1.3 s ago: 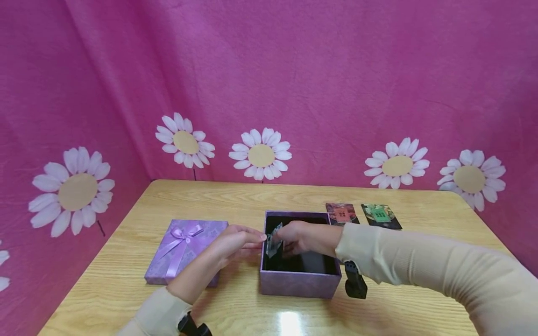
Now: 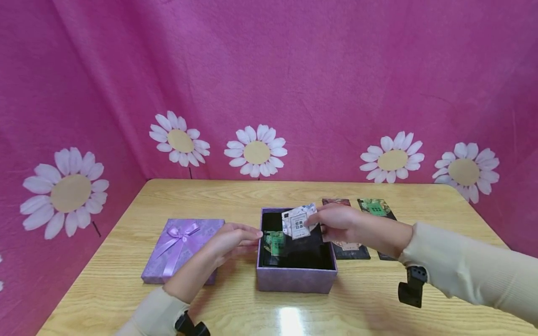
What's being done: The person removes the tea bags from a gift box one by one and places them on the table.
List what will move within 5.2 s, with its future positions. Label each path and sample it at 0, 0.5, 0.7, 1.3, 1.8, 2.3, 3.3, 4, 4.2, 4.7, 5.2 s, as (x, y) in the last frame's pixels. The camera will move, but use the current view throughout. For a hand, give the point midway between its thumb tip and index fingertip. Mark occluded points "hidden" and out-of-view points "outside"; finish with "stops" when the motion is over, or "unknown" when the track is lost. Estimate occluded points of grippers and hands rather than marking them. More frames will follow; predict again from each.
white and black tea bag: (303, 229) (321, 222) (328, 223) (352, 237) (361, 265) (363, 281) stops
right hand: (304, 219) (326, 212) (332, 215) (355, 230) (364, 255) (369, 270) (345, 234) (313, 218) (309, 216) (301, 216) (289, 225)

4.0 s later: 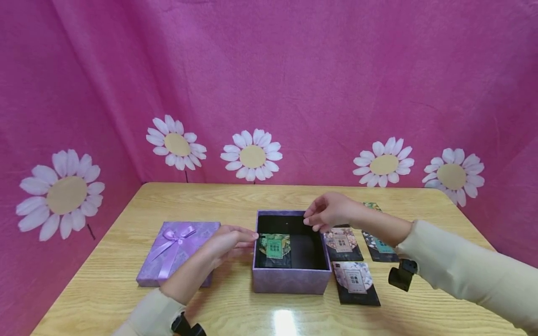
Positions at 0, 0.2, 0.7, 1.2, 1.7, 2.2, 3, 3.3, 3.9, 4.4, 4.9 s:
green and black tea bag: (274, 250) (274, 250) (274, 250) (274, 250) (274, 250) (274, 249) (269, 244) (267, 243) (275, 235) (285, 232) (289, 230)
right hand: (307, 219) (303, 218) (296, 217) (284, 227) (284, 232) (289, 237) (279, 229) (273, 233) (280, 229) (289, 226) (299, 224)

